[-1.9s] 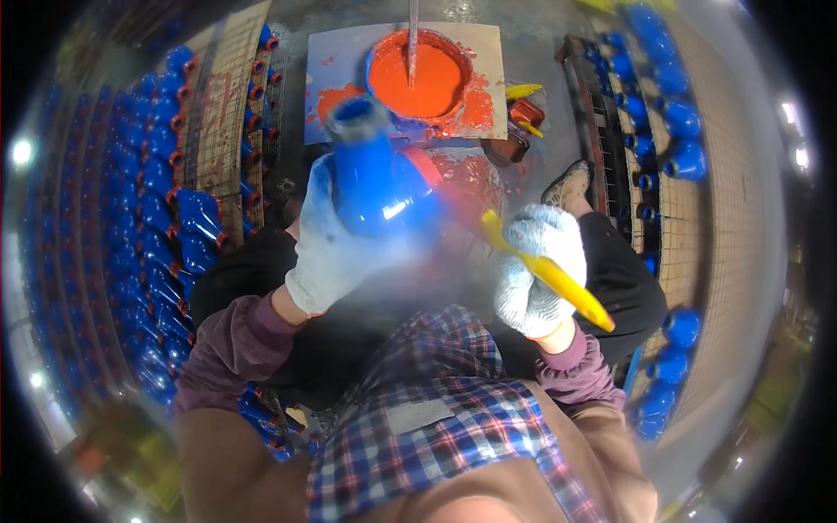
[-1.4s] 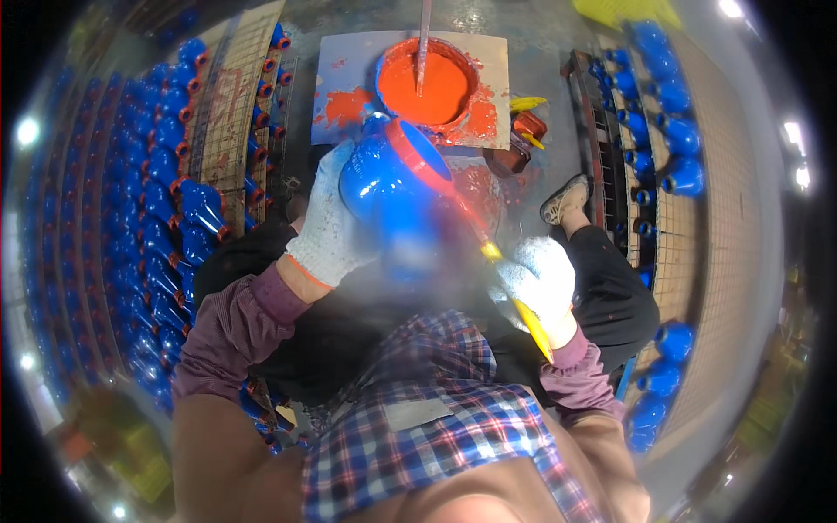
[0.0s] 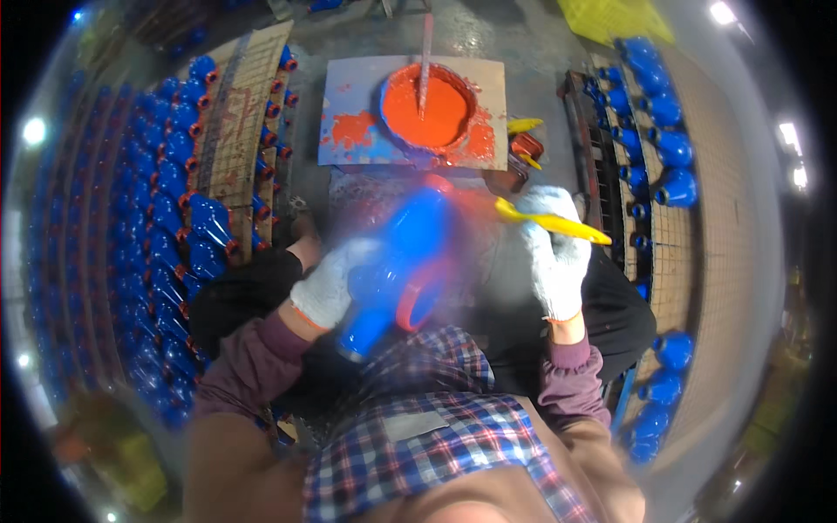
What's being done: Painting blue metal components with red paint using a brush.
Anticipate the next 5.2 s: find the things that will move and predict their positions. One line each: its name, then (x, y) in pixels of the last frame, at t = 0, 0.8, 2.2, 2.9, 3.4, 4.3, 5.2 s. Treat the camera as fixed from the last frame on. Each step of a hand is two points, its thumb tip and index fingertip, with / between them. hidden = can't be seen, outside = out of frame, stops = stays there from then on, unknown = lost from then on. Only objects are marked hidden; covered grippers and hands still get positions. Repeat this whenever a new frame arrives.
blue metal valve body: (399, 268) (414, 293) (398, 257) (434, 281) (412, 289) (416, 282) (402, 265)
yellow-handled paintbrush: (530, 217) (486, 190) (579, 226) (481, 165) (522, 235) (539, 246) (547, 213)
left hand: (369, 255)/(387, 247) (409, 291)/(418, 264) (328, 231)/(387, 217) (418, 305)/(425, 245) (423, 305)/(422, 255) (372, 282)/(424, 238) (389, 282)/(419, 230)
right hand: (524, 228)/(525, 205) (476, 220)/(489, 192) (584, 236)/(589, 214) (472, 175)/(485, 177) (505, 239)/(512, 227) (548, 259)/(550, 246) (538, 211)/(545, 205)

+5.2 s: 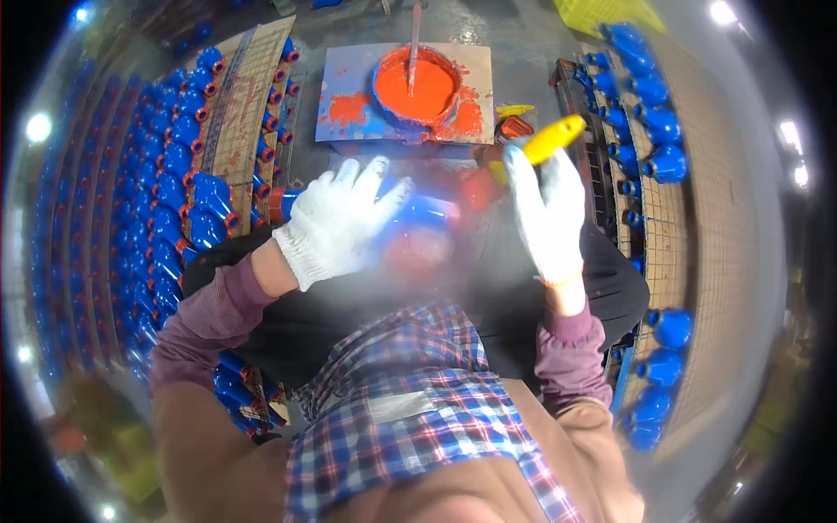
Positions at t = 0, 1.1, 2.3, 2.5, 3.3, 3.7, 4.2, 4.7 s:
blue metal valve body: (386, 216) (391, 210) (331, 180) (311, 166) (294, 156) (185, 130) (214, 122) (221, 148)
yellow-handled paintbrush: (521, 160) (510, 180) (504, 243) (469, 246) (435, 264) (477, 181) (463, 170) (487, 171)
left hand: (374, 234)/(401, 181) (392, 246)/(375, 170) (304, 148)/(346, 140) (289, 155)/(330, 145) (277, 150)/(322, 138) (241, 125)/(244, 112) (257, 113)/(265, 105) (250, 133)/(219, 146)
right hand: (511, 157)/(518, 154) (505, 179)/(511, 168) (498, 248)/(503, 236) (464, 262)/(457, 248) (430, 279)/(423, 265) (481, 193)/(480, 181) (463, 178)/(462, 164) (490, 181)/(491, 167)

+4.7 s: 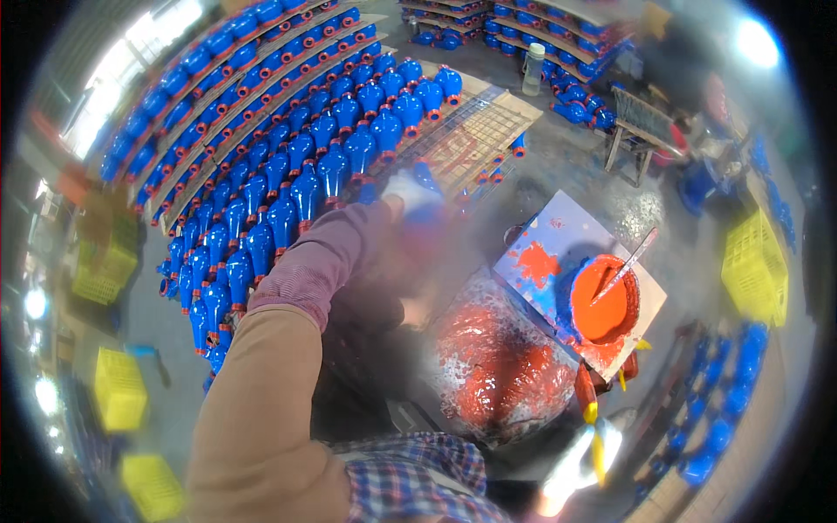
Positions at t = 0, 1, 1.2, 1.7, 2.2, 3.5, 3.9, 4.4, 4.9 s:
blue metal valve body: outside outside outside outside outside (515, 378) (500, 349) (497, 345) (529, 378)
yellow-handled paintbrush: (592, 421) (593, 408) (648, 453) outside outside (624, 396) (629, 350) (631, 353) (593, 427)
left hand: (446, 203)/(409, 180) (430, 183)/(422, 176) (463, 192)/(463, 169) (554, 352)/(571, 322) (579, 394)/(598, 370) (501, 302)/(545, 341) (468, 287)/(503, 310) (469, 284)/(511, 304) (486, 292)/(543, 323)
right hand: (588, 429)/(598, 421) (577, 430)/(584, 425) (635, 461)/(613, 468) outside outside (634, 405)/(630, 393) (627, 348)/(633, 343) (628, 351)/(638, 344) (585, 433)/(600, 425)

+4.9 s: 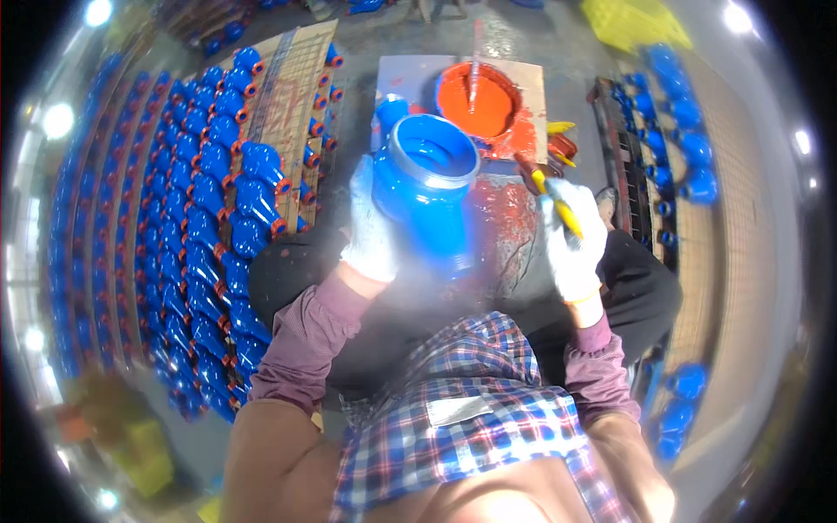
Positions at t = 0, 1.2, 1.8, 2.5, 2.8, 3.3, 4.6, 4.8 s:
blue metal valve body: (426, 180) (485, 203) (482, 206) (459, 214) (458, 217) (464, 217) (450, 215) (447, 214)
yellow-handled paintbrush: (548, 192) (446, 228) (456, 263) hidden hidden hidden hidden hidden
silver spray can: hidden (575, 372) (627, 349) (622, 345) (630, 364) (628, 365) (634, 361) (640, 370)
left hand: (342, 154)/(423, 146) (394, 179)/(427, 143) (426, 212)/(446, 186) (393, 218)/(434, 188) (411, 239)/(430, 196) (406, 227)/(434, 195) (364, 200)/(412, 191) (352, 205)/(403, 189)
right hand: (548, 204)/(552, 185) (559, 377)/(583, 369) (595, 339)/(634, 334) (554, 335)/(604, 285) (559, 352)/(607, 305) (558, 354)/(605, 308) (566, 353)/(611, 306) (566, 361)/(614, 316)

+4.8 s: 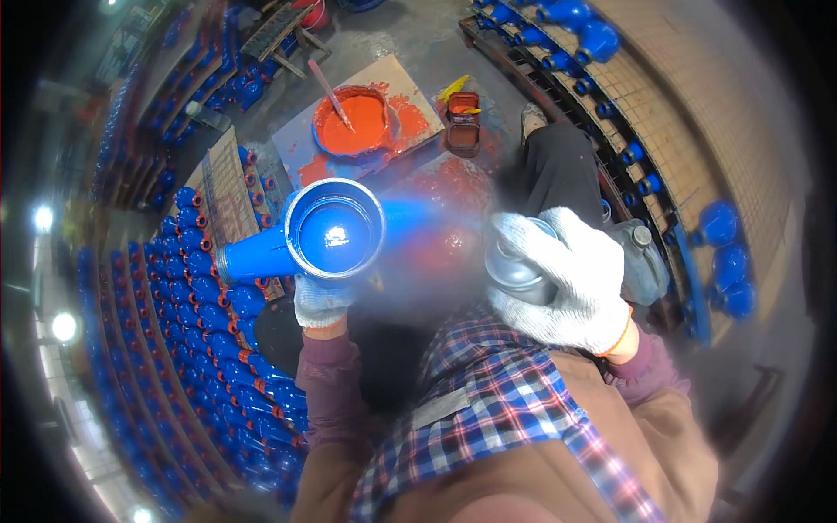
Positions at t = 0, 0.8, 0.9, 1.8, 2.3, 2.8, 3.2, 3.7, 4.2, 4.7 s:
blue metal valve body: (331, 233) (279, 232) (279, 235) (325, 206) (294, 207) (305, 224) (366, 230) (396, 230) (374, 228) (374, 221)
yellow-handled paintbrush: hidden (344, 225) (344, 229) (383, 220) (428, 112) (390, 109) (421, 119) (398, 120) (464, 213) (472, 205)
silver spray can: (519, 259) (593, 254) hidden hidden hidden hidden hidden hidden hidden hidden
left hand: (285, 267)/(311, 233) (279, 237)/(308, 214) (292, 230)/(316, 209) (325, 206)/(345, 183) (259, 208)/(273, 188) (303, 226)/(302, 206) (378, 262)/(377, 241) (401, 274)/(420, 264) (377, 228)/(347, 212) (333, 209)/(365, 196)
right hand: (506, 292)/(502, 221) (589, 261)/(594, 237) (591, 271)/(594, 251) (402, 230)/(372, 227) (424, 111)/(424, 107) (381, 120)/(389, 110) (421, 101)/(424, 119) (391, 133)/(394, 133) (443, 225)/(430, 204) (468, 211)/(444, 200)

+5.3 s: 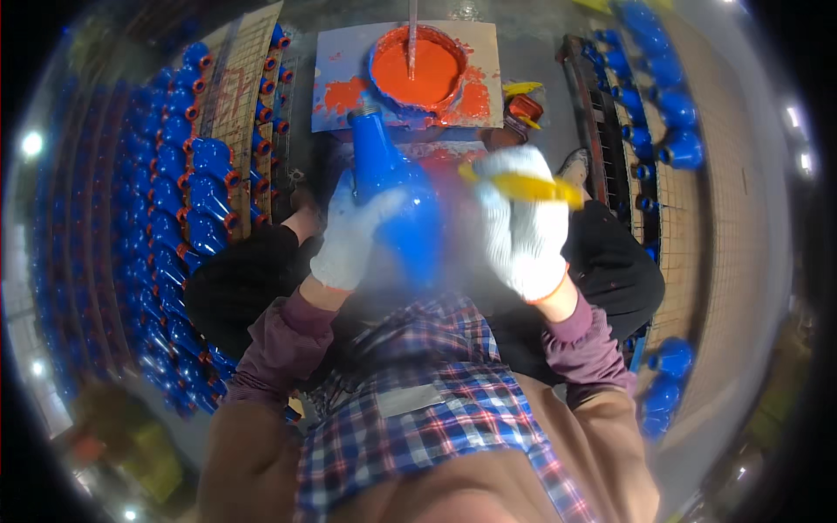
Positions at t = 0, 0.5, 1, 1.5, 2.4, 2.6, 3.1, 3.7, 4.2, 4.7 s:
blue metal valve body: (403, 209) (386, 183) (394, 203) (405, 228) (369, 224) (372, 220) (381, 232) (390, 190) (384, 188) (401, 235)
yellow-handled paintbrush: (504, 183) (503, 243) (492, 81) (474, 132) (496, 167) (519, 166) (523, 164) (559, 186) (575, 182) (559, 145)
left hand: (397, 193)/(389, 173) (342, 158)/(398, 162) (392, 238)/(378, 176) (381, 250)/(382, 194) (385, 207)/(428, 204) (385, 217)/(413, 210) (396, 230)/(422, 223) (308, 197)/(370, 156) (406, 219)/(390, 168) (391, 221)/(411, 192)
right hand: (472, 189)/(478, 168) (494, 249)/(489, 227) (488, 72)/(502, 78) (460, 145)/(473, 134) (503, 184)/(504, 163) (524, 177)/(528, 157) (509, 182)/(514, 155) (554, 195)/(566, 177) (580, 187)/(588, 169) (567, 135)/(559, 129)

